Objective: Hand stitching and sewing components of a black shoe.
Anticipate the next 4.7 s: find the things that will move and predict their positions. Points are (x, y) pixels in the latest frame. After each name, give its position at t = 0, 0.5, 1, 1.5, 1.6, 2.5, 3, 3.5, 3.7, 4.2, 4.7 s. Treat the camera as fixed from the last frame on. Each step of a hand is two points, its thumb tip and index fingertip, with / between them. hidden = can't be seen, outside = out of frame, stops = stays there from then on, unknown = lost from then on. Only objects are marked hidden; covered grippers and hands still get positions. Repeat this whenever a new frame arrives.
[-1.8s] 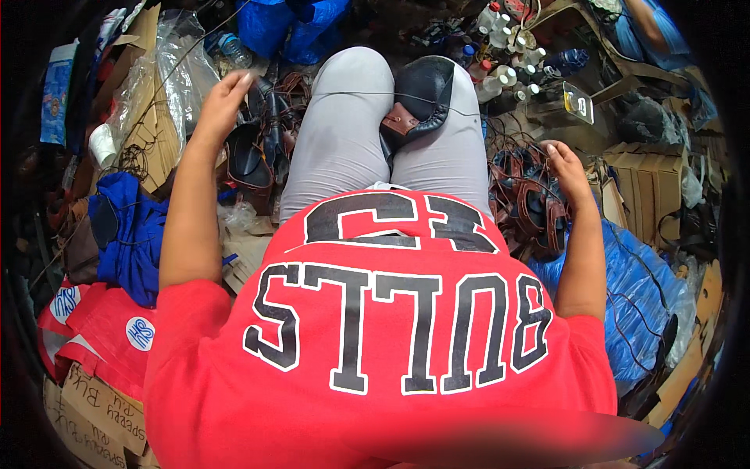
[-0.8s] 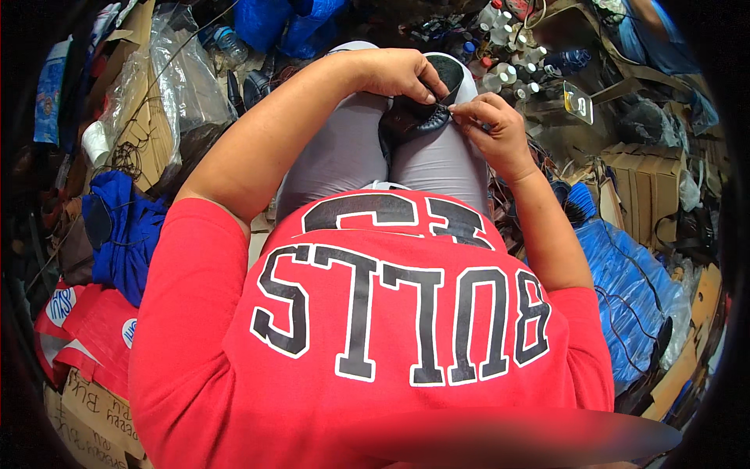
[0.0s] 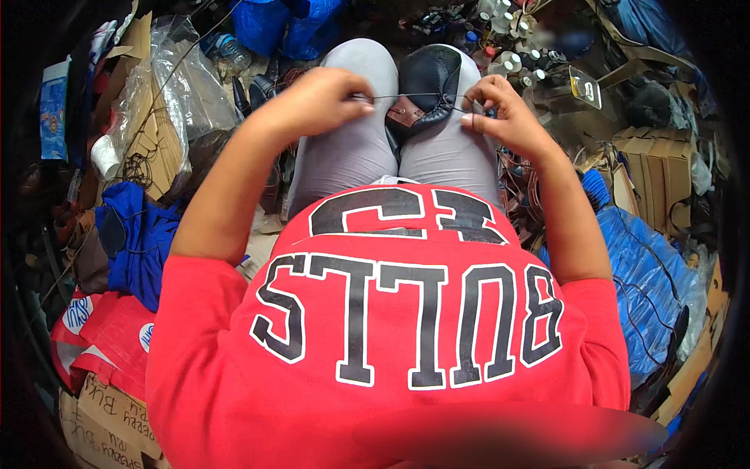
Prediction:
black stitching thread: (431, 95) (420, 85) (458, 103) (469, 111) (470, 111) (474, 112) (421, 52) (429, 86) (439, 89) (438, 92) (431, 92)
left hand: (365, 114)/(368, 98) (347, 3)/(339, 36) (426, 69)/(418, 43) (461, 88)/(449, 66) (457, 88)/(447, 70) (447, 84)/(456, 76) (421, 57)/(435, 42) (400, 89)/(412, 84) (413, 81)/(427, 81) (410, 88)/(424, 86) (419, 93)/(428, 83)
right hand: (468, 119)/(470, 104) (526, 74)/(528, 106) (507, 108)/(505, 100) (488, 131)/(501, 138) (504, 125)/(508, 133) (483, 101)/(468, 91) (465, 111)/(456, 94) (466, 117)/(456, 103) (473, 110)/(457, 96) (478, 103)/(458, 93) (469, 110)/(456, 92)

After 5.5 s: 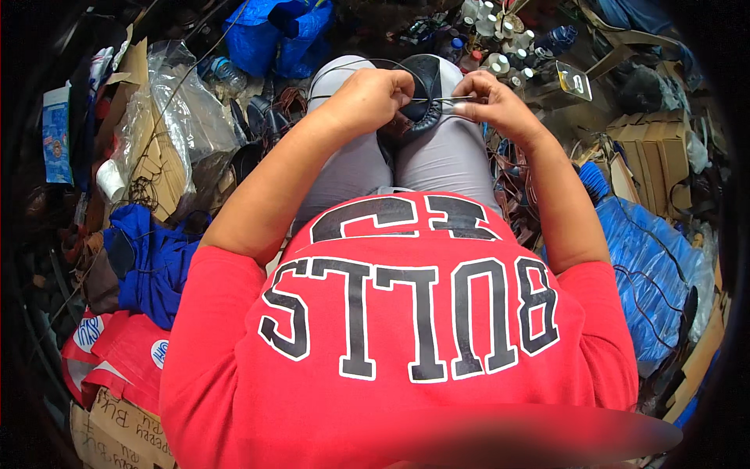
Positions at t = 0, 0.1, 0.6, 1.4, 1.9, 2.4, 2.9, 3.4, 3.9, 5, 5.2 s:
black stitching thread: (430, 100) (434, 100) (450, 105) (417, 103) (424, 98) (430, 99) (463, 114) hidden hidden (397, 100) (445, 120)
left hand: (404, 100)/(405, 97) (407, 100)/(411, 97) (412, 100)/(412, 97) (375, 130)/(373, 128) (116, 124)/(116, 113) (286, 106)/(285, 114) (424, 92)/(427, 66) (431, 101)/(429, 88) (422, 109)/(439, 99) (321, 36)/(314, 72) (295, 31)/(315, 40)
right hand: (458, 106)/(464, 105) (463, 118)/(467, 113) (462, 95)/(460, 89) (462, 106)/(454, 111) (616, 172)/(616, 157) (519, 113)/(529, 126) (473, 94)/(462, 85) (452, 104)/(450, 96) (461, 107)/(452, 107) (514, 73)/(517, 101) (513, 113)/(506, 98)

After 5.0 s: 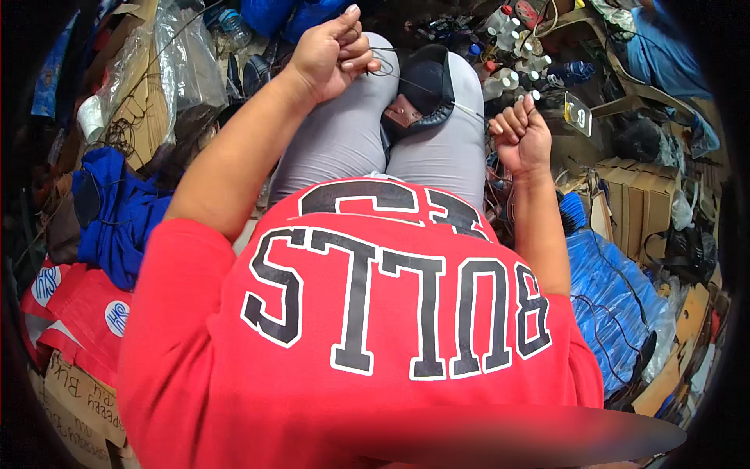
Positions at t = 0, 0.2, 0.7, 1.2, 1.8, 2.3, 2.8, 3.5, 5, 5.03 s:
black leather shoe: (422, 91) (422, 91) (441, 101) (430, 106) (429, 100) (429, 101) (427, 102) (434, 99) stops
black stitching thread: (424, 90) (470, 124) (470, 124) (461, 127) (468, 129) (466, 132) (466, 132) (384, 113) (444, 104) (444, 104)
metal stitching awl: hidden hidden hidden hidden (491, 124) (472, 111) (466, 108) stops
left hand: (352, 6)/(334, 40) outside/(344, 8) (424, 133)/(429, 114) (454, 97)/(455, 78) (454, 97)/(456, 90) (440, 98)/(456, 93) (445, 99)/(456, 92) (355, 133)/(382, 106) (422, 99)/(438, 95) (421, 100)/(437, 95)
right hand: (531, 94)/(526, 121) (518, 131)/(514, 114) (460, 92)/(473, 97) (453, 121)/(463, 135) (497, 131)/(496, 142) (483, 122)/(475, 111) (476, 121)/(466, 111) (468, 124)/(461, 107) (477, 122)/(455, 104) (475, 122)/(455, 104)

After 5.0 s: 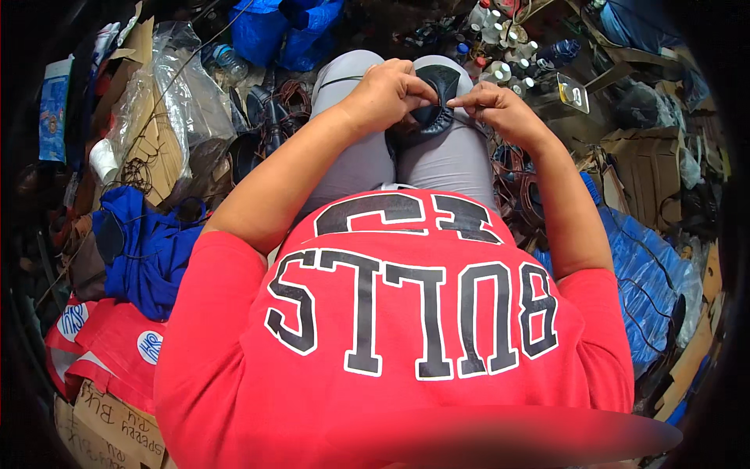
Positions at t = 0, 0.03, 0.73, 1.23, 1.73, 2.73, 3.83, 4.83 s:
black stitching thread: (441, 106) (441, 106) (446, 106) (458, 103) (446, 104) (423, 100) (428, 105) (469, 130)
metal stitching awl: (458, 103) (458, 104) (465, 103) (484, 107) hidden hidden hidden (465, 107)
left hand: (420, 105)/(434, 98) (419, 106)/(433, 98) (421, 105)/(418, 97) (427, 101)/(429, 100) (418, 109)/(418, 106) (189, 95)/(194, 84) (273, 99)/(273, 106) (439, 105)/(442, 96)
right hand: (476, 118)/(452, 104) (474, 118)/(452, 104) (462, 110)/(463, 108) (493, 92)/(494, 90) (467, 109)/(459, 106) (568, 135)/(564, 123) (542, 128)/(545, 135) (465, 116)/(461, 109)

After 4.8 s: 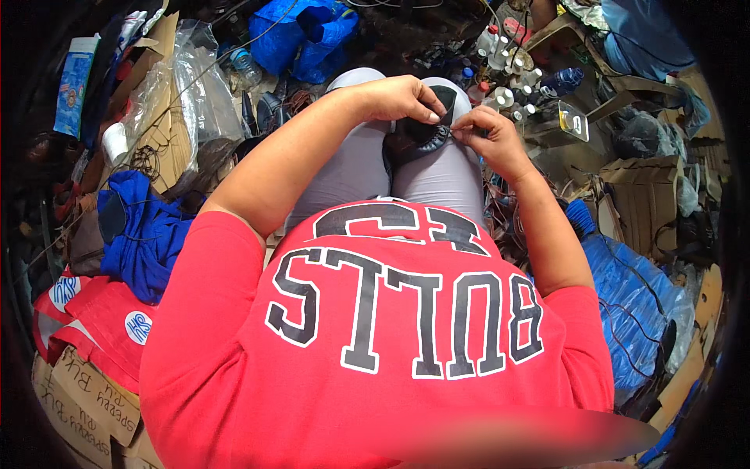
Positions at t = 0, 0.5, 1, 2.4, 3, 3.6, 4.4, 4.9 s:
black stitching thread: (463, 150) (443, 138) (424, 127) (419, 124) (415, 126) (420, 125) (446, 136) (446, 136)
metal stitching awl: (461, 128) (463, 134) (466, 139) (531, 99) (523, 26) (530, 36) hidden hidden
left hand: (436, 124)/(440, 116) (423, 129)/(440, 123) (379, 137)/(375, 124) (366, 122)/(367, 114) (367, 122)/(365, 116) (373, 124)/(368, 116) (399, 163)/(404, 140) (407, 137)/(413, 127)
right hand: (460, 137)/(456, 129) (464, 132)/(453, 133) (461, 147)/(462, 141) (530, 98)/(530, 95) (517, 29)/(525, 19) (529, 43)/(541, 37) (462, 96)/(458, 82) (438, 116)/(450, 112)

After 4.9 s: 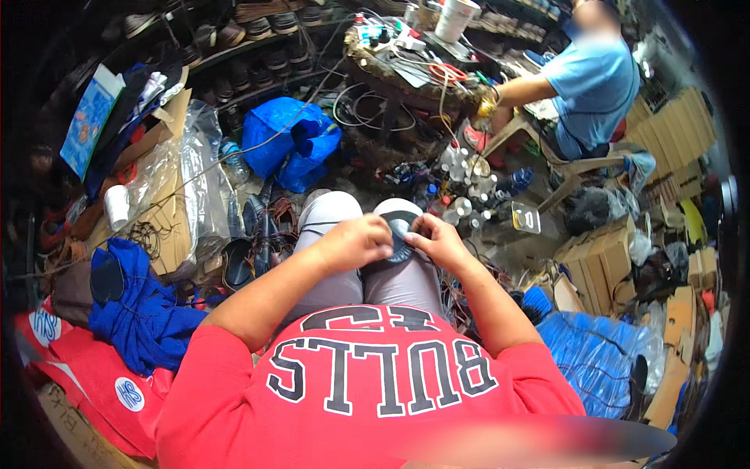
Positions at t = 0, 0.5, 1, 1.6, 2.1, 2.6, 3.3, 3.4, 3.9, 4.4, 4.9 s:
black leather shoe: (396, 238) (393, 253) (392, 240) (393, 239) (393, 240) (395, 240) stops
black stitching thread: (416, 254) (416, 261) (424, 259) (424, 259) (424, 259) (405, 215) (400, 236) (401, 237) (402, 238) (408, 238) (411, 241)
metal stitching awl: hidden hidden (458, 243) (429, 241) (427, 237) (423, 239) stops
left hand: (384, 257)/(388, 249) (417, 244)/(414, 228) (418, 235)/(414, 228) (403, 235)/(416, 229) (408, 234)/(419, 229) (391, 219)/(408, 211) (380, 236)/(392, 233) (380, 235)/(392, 232) (384, 237)/(396, 234) (392, 239)/(404, 235) (404, 241)/(404, 233)
right hand: (408, 238)/(418, 233) (419, 257)/(421, 258) (456, 256)/(463, 264) (435, 250)/(429, 242) (432, 247)/(423, 240) (425, 251)/(419, 239) (436, 248)/(417, 237) (436, 247)/(417, 237) (432, 245)/(417, 237) (426, 247)/(416, 238) (416, 241)/(416, 236)

